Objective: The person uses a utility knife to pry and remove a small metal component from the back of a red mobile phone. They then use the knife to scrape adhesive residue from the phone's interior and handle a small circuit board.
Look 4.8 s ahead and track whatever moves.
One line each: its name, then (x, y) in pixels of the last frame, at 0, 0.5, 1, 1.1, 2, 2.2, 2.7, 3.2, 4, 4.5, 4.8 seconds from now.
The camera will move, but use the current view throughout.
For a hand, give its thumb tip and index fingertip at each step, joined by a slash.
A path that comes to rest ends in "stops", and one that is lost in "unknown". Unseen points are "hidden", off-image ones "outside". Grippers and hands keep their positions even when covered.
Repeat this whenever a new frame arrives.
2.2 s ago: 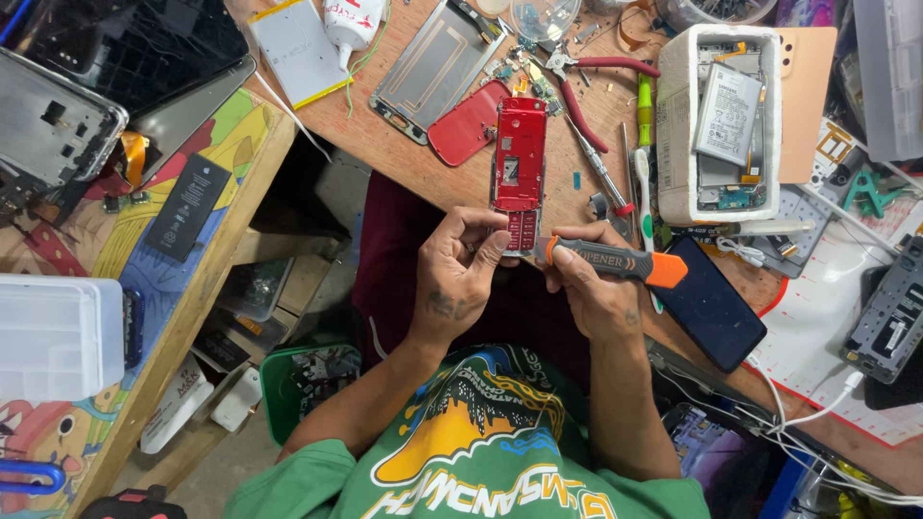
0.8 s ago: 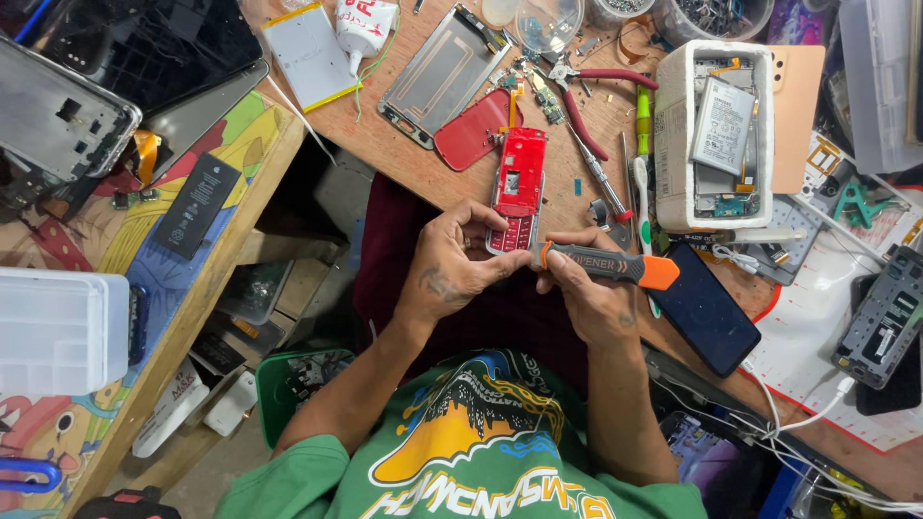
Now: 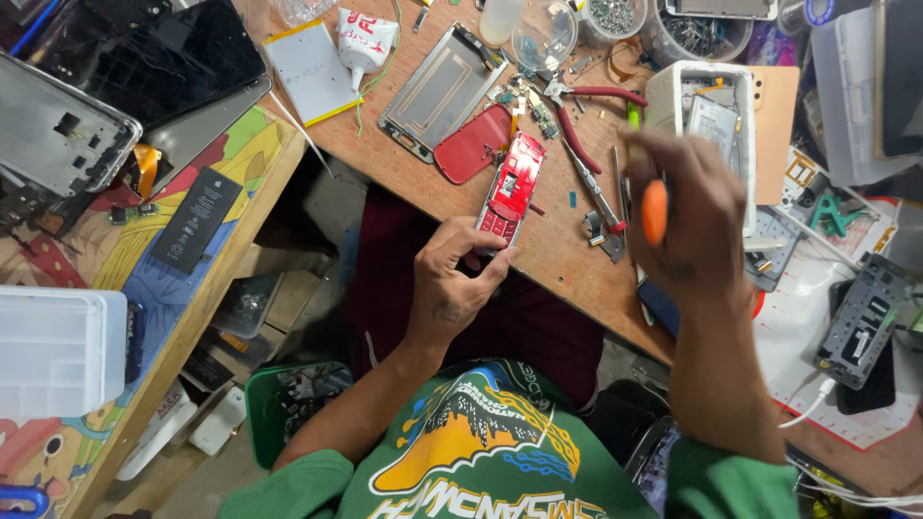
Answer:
red slider phone body: (511, 192) (517, 196) (515, 194) (516, 194) (541, 231) (546, 235) stops
black and orange opener knife: (653, 211) hidden hidden hidden (584, 330) (569, 327) (568, 327) (550, 336) (544, 342) (522, 341) (528, 340)
small red phone keypad: (498, 226) (494, 225) (496, 223) (498, 225) (508, 255) (509, 253) (510, 261) stops
left hand: (513, 252)/(501, 242) (506, 248)/(496, 237) (507, 248)/(496, 237) (506, 250)/(495, 241) (504, 264)/(494, 264) (505, 267)/(496, 269) (504, 272)/(495, 274) (506, 274)/(496, 276) (507, 269)/(495, 270) (487, 271)/(504, 243) (485, 268)/(506, 246)

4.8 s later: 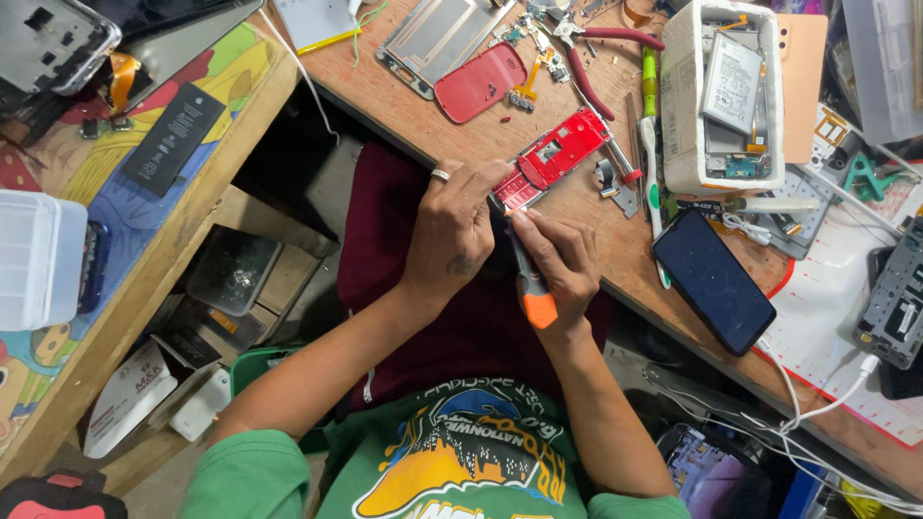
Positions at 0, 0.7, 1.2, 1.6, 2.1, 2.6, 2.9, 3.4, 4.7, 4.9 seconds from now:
black and orange opener knife: (528, 272) (528, 266) (549, 250) (557, 243) (563, 242) (567, 242) (570, 232) (550, 248) (550, 252) (535, 256)
small red phone keypad: (513, 189) (522, 183) (521, 176) (521, 174) (522, 170) (511, 165) stops
left hand: (482, 193)/(505, 163) (501, 190)/(507, 167) (500, 185)/(506, 164) (503, 188)/(508, 163) (508, 189)/(508, 173) (501, 179)/(498, 168) stops
right hand: (517, 242)/(518, 213) (520, 241)/(518, 209) (542, 227)/(534, 196) (537, 218)/(541, 191) (543, 223)/(540, 192) (530, 227)/(540, 196) (530, 225)/(539, 193) (519, 229)/(530, 199) (537, 238)/(525, 203) (524, 238)/(519, 201)

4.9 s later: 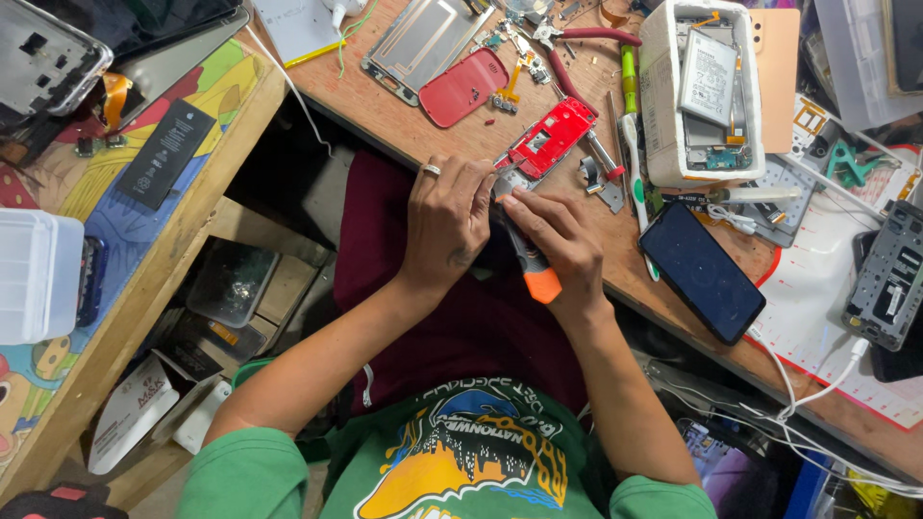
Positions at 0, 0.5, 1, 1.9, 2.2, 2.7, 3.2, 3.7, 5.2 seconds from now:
red slider phone body: (544, 147) (543, 148) (546, 148) (538, 150) (538, 150) (538, 150) (538, 150) (538, 150) (590, 164)
black and orange opener knife: (528, 252) (528, 249) (533, 243) (629, 244) outside (763, 472) (760, 415) (758, 366) (645, 185)
small red phone keypad: (502, 164) (505, 164) (502, 148) (335, 247) (271, 391) hidden hidden hidden hidden
left hand: (490, 177)/(488, 167) (491, 174)/(485, 172) (486, 148)/(479, 153) (318, 248)/(322, 248) (258, 379)/(257, 376) (282, 388)/(280, 401) (272, 366)/(267, 375) (392, 235)/(390, 226) (578, 234)/(566, 144)
right hand: (516, 235)/(509, 199) (519, 238)/(508, 196) (521, 239)/(509, 196) (605, 216)/(582, 216) outside unknown

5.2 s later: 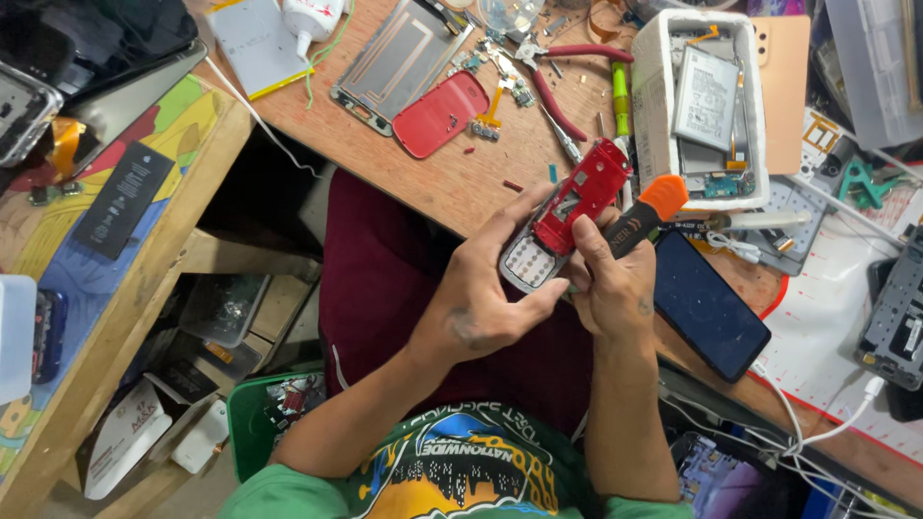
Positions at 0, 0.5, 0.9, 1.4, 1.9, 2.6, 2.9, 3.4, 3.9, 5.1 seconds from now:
red slider phone body: (567, 213) (570, 215) (569, 185) (581, 191) (545, 182) (499, 179) (502, 181) (513, 185) (509, 186) (512, 196)
black and orange opener knife: (633, 223) (636, 228) (628, 242) (619, 247) (612, 244) (636, 284) (635, 283) (648, 274) (641, 274) (638, 290)
left hand: (556, 284)/(543, 188) (518, 268)/(524, 229) (523, 258)/(513, 221) (522, 247)/(534, 242) (514, 246)/(519, 238) (507, 252)/(494, 245) (508, 256)/(499, 250) (506, 261)/(499, 254) (502, 260)/(497, 257) (499, 262)/(495, 265)
right hand: (583, 224)/(575, 226) (590, 229)/(578, 229) (571, 252)/(566, 239) (558, 258)/(558, 255) (568, 246)/(555, 253) (573, 261)/(594, 236) (572, 260)/(589, 237) (593, 267)/(602, 243) (593, 274)/(599, 249) (574, 288)/(585, 266)

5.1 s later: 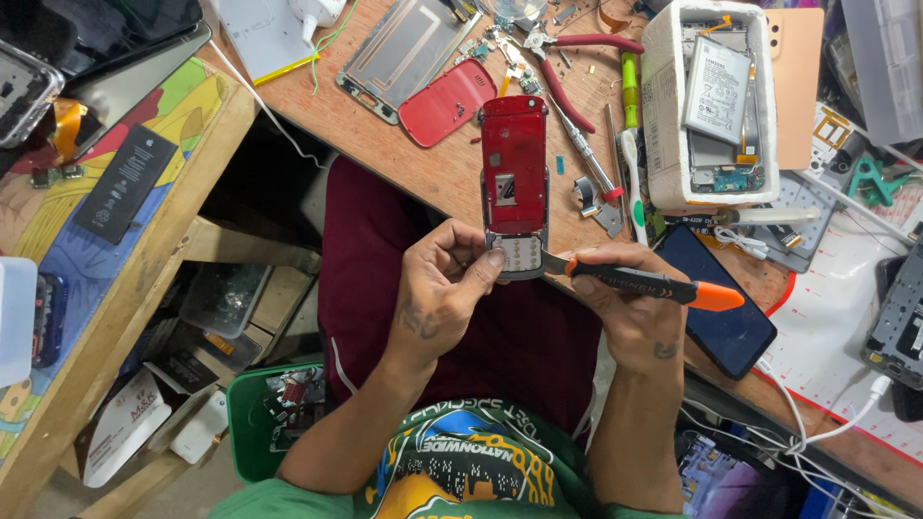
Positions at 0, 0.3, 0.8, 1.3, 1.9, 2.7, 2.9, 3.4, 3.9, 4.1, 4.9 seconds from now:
red slider phone body: (515, 185) (514, 185) (515, 186) (525, 181) (497, 174) (510, 177) (511, 179) (496, 170) (486, 166) (487, 166) (474, 162)
black and orange opener knife: (643, 283) (642, 290) (652, 280) (633, 259) (626, 270) (622, 263) (622, 264) (624, 276) (618, 274) stops
left hand: (501, 253)/(497, 256) (500, 252)/(496, 254) (503, 255)/(499, 254) (505, 253)/(501, 245) (498, 247)/(492, 242) (504, 252)/(495, 244) (504, 253)/(495, 246) (498, 247)/(489, 242) (495, 243)/(485, 239) (497, 244)/(485, 240) (489, 236)/(483, 232)
right hand: (577, 280)/(589, 258) (571, 284)/(581, 260) (581, 274)/(590, 250) (594, 257)/(589, 238) (583, 260)/(586, 240) (589, 257)/(584, 242) (588, 256)/(582, 238) (581, 264)/(583, 247) (574, 262)/(574, 248) (576, 259)/(574, 247) (562, 268)/(568, 253)

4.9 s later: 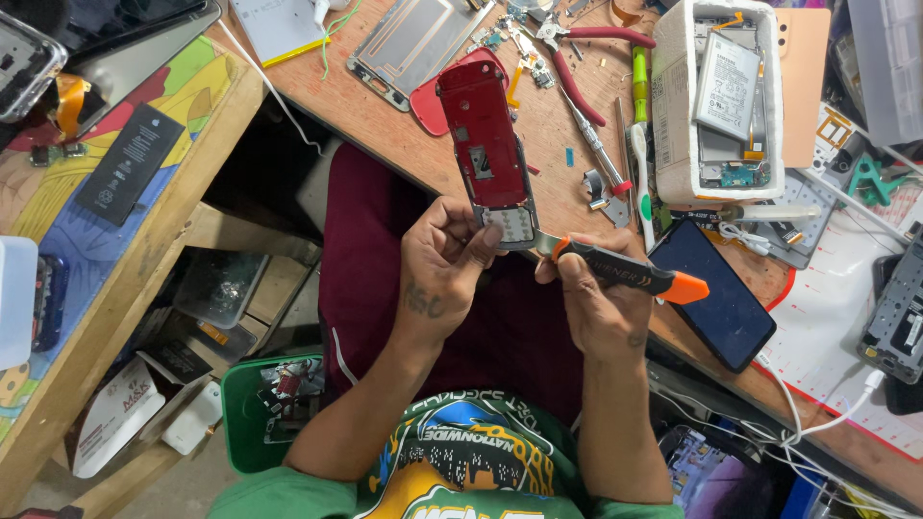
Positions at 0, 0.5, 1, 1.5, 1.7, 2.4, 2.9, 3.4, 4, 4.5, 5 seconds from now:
red slider phone body: (487, 153) (488, 161) (481, 163) (494, 158) (491, 159) (506, 155) (533, 165) (535, 163) (541, 168) (544, 168) (532, 159)
black and orange opener knife: (623, 270) (624, 286) (607, 319) (620, 280) (613, 274) (617, 275) (606, 286) (622, 273) (622, 279) (642, 287) (616, 231)
left hand: (501, 228)/(494, 224) (499, 229)/(494, 229) (498, 227)/(494, 225) (500, 230)/(492, 226) (500, 228)/(490, 226) (503, 224)/(493, 203) (533, 236)/(525, 213) (522, 229)/(524, 214) (526, 230)/(527, 218) (524, 229)/(516, 229) (523, 231)/(509, 233)
right hand: (571, 262)/(578, 247) (557, 278)/(568, 254) (541, 282)/(565, 268) (567, 263)/(576, 258) (573, 257)/(572, 252) (573, 258)/(571, 244) (555, 254)/(564, 243) (581, 249)/(584, 234) (578, 249)/(582, 233) (594, 255)/(597, 244) (548, 252)/(593, 221)

